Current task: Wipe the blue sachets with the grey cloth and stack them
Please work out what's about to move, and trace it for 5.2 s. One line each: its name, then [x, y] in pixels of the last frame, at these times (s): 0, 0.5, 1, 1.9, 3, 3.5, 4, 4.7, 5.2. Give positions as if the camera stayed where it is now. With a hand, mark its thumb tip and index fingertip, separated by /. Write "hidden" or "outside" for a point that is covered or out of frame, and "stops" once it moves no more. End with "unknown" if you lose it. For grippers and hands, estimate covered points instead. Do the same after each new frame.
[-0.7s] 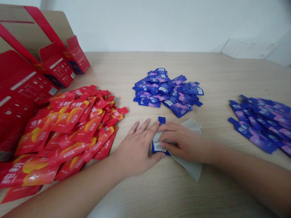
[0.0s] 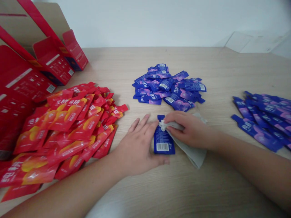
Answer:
grey cloth: [190, 148] [193, 160] [190, 144] [190, 138] [192, 136] [192, 136] [192, 136] [197, 147] [193, 170]
blue sachet: [163, 137] [162, 137] [164, 138] [163, 138] [274, 98] hidden hidden hidden hidden
blue sachet: hidden hidden hidden hidden hidden hidden [197, 85] [153, 130] [157, 135]
left hand: [169, 161]/[159, 122] [164, 151]/[158, 119] [166, 150]/[154, 119] [164, 152]/[165, 129] [168, 154]/[173, 133] [167, 155]/[173, 134] [168, 157]/[172, 133] [153, 126]/[148, 125] [165, 159]/[155, 119]
right hand: [168, 128]/[164, 124] [169, 146]/[164, 146] [165, 123]/[161, 120] [168, 117]/[164, 114] [265, 103]/[259, 91] [234, 104]/[234, 98] [196, 89]/[193, 86] [168, 135]/[164, 121] [163, 149]/[158, 145]

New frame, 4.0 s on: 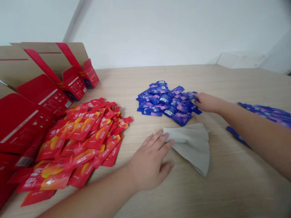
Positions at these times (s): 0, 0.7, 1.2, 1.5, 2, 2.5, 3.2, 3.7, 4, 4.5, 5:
grey cloth: [192, 145] [198, 156] [194, 179] [190, 169] [189, 164] [192, 163] [192, 166] [191, 159] [187, 152] [195, 173] [198, 166]
blue sachet: [193, 98] [156, 140] [160, 145] [160, 145] [164, 148] [165, 150] [164, 150] [163, 151] [165, 150] stops
left hand: [171, 166]/[173, 142] [155, 136]/[151, 135] [168, 169]/[157, 129] [167, 168]/[159, 130] [170, 169]/[158, 130] [162, 169]/[163, 132] [165, 160]/[161, 131] [165, 162]/[161, 132] [167, 167]/[161, 134] [168, 174]/[161, 130] [168, 171]/[161, 133]
right hand: [193, 102]/[190, 99] [169, 145]/[165, 132] [165, 157]/[161, 154] [164, 155]/[160, 158] [164, 138]/[160, 134] [166, 150]/[163, 151] [167, 146]/[163, 145] [166, 141]/[163, 140] [170, 132]/[167, 128] [167, 157]/[163, 159] [170, 153]/[165, 149]

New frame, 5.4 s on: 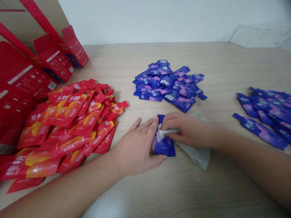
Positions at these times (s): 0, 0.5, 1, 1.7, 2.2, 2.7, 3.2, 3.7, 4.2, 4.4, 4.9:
grey cloth: [195, 150] [197, 162] [192, 143] [193, 143] [194, 165] [194, 164] [191, 161] [192, 163] [194, 161] [194, 159] [196, 136]
blue sachet: [164, 138] [162, 137] [164, 138] [164, 138] [160, 133] [162, 133] [161, 134] [160, 132] [162, 133] [163, 136] [164, 137]
left hand: [165, 157]/[160, 120] [166, 158]/[161, 119] [165, 157]/[159, 120] [165, 158]/[159, 117] [164, 154]/[161, 122] [161, 155]/[162, 123] [160, 152]/[161, 124] [161, 152]/[161, 123] [160, 151]/[160, 121] [162, 150]/[160, 120] [162, 150]/[160, 122]
right hand: [167, 135]/[162, 136] [169, 149]/[163, 148] [167, 125]/[163, 123] [167, 127]/[162, 128] [165, 150]/[160, 148] [168, 157]/[157, 154] [168, 147]/[162, 148] [165, 151]/[164, 153] [166, 151]/[165, 155] [168, 139]/[169, 143] [170, 138]/[162, 136]

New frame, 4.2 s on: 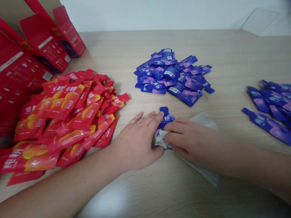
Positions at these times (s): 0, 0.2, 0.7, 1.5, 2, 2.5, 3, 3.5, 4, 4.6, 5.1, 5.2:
grey cloth: [199, 157] [199, 155] [202, 131] [202, 145] [201, 156] [197, 132] [200, 134] [199, 137] [198, 145] [204, 160] [204, 151] [207, 164]
blue sachet: [165, 128] [167, 131] [168, 132] [168, 131] [164, 128] [169, 129] [166, 115] [171, 130] [170, 136] [167, 140] [171, 142] [168, 138]
left hand: [163, 146]/[164, 115] [165, 145]/[164, 115] [165, 145]/[163, 116] [166, 146]/[163, 116] [164, 146]/[163, 115] [169, 151]/[165, 113] [156, 133]/[166, 116] [176, 150]/[164, 106] [172, 153]/[166, 109] [163, 158]/[177, 116] [170, 165]/[175, 115] [172, 165]/[176, 114]
right hand: [170, 146]/[169, 150] [172, 134]/[173, 138] [174, 133]/[166, 131] [171, 131]/[165, 133] [170, 145]/[170, 152] [173, 113]/[171, 107] [176, 115]/[174, 110] [174, 117]/[172, 110] [169, 129]/[165, 128] [176, 151]/[172, 155] [179, 135]/[174, 134] [180, 155]/[174, 158]

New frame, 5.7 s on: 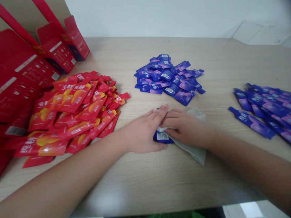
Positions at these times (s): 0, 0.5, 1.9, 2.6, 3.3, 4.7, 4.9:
grey cloth: [191, 145] [193, 130] [192, 127] stops
blue sachet: [163, 133] [162, 117] hidden hidden hidden hidden hidden
bunch of blue sachets: hidden hidden hidden [158, 68] [172, 49] hidden hidden
left hand: [164, 147]/[168, 105] [157, 123]/[166, 113] [174, 143]/[178, 122] [172, 136]/[177, 125] [178, 144]/[179, 124] [155, 110]/[153, 112] [154, 115]/[152, 108]
right hand: [165, 129]/[160, 131] [172, 112]/[169, 108] [227, 68]/[229, 64] [154, 62]/[157, 61] [169, 44]/[172, 42] [175, 105]/[171, 96] [174, 114]/[169, 103]

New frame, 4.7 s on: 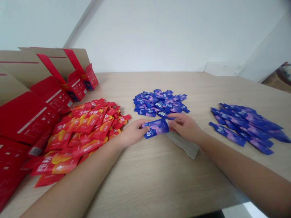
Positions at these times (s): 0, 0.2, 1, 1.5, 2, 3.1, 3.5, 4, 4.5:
grey cloth: [186, 144] [185, 141] [183, 156] [185, 157] [184, 150] [186, 150] [186, 160] [185, 147] [188, 160]
blue sachet: [156, 128] [153, 130] [158, 141] [159, 141] [160, 142] [160, 142] [159, 140] [160, 141] [158, 138]
left hand: [153, 127]/[151, 129] [152, 131]/[150, 126] [159, 147]/[158, 125] [163, 156]/[159, 127] [165, 157]/[157, 125] [162, 156]/[160, 124] [161, 155]/[159, 124] [162, 155]/[159, 124] [162, 154]/[158, 126]
right hand: [167, 122]/[164, 115] [168, 130]/[163, 121] [165, 142]/[159, 138] [165, 144]/[158, 144] [161, 136]/[160, 138] [163, 136]/[157, 135] [164, 143]/[159, 143] [162, 133]/[156, 131] [164, 149]/[159, 150]

